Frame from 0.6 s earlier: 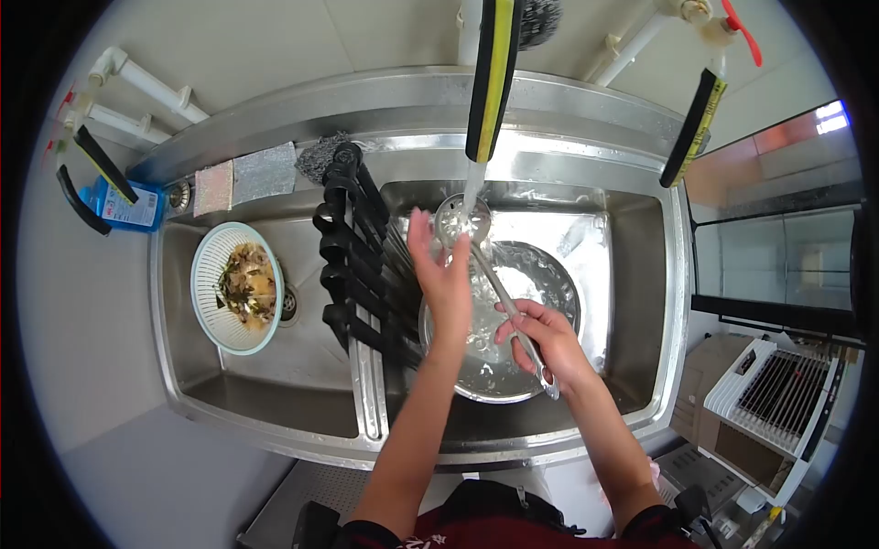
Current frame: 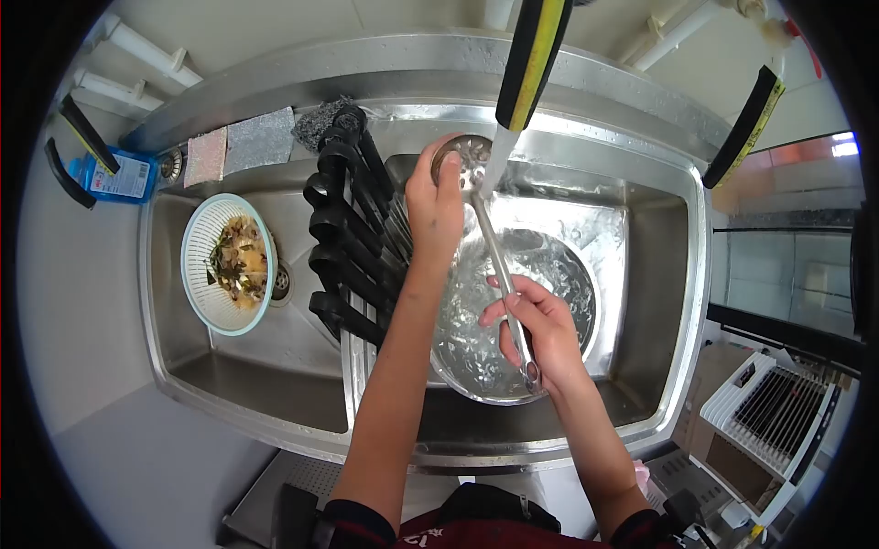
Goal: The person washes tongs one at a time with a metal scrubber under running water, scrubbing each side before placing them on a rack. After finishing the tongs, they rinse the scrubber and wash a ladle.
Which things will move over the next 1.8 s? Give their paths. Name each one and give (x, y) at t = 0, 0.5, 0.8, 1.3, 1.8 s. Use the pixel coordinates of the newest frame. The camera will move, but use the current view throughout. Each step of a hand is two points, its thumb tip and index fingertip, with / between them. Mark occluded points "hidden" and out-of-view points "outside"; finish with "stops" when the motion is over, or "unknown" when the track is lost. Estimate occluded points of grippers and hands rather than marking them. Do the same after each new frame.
slotted steel ladle: (489, 240) (474, 152) (453, 100) (475, 171) (534, 190)
left hand: (454, 154)/(457, 138) (416, 81)/(424, 68) (368, 61)/(407, 52) (378, 106)/(426, 79) (471, 181)/(510, 165)
right hand: (512, 294)/(491, 282) (511, 190)/(476, 186) (494, 143)/(460, 137) (523, 219)/(509, 207) (585, 235)/(591, 218)

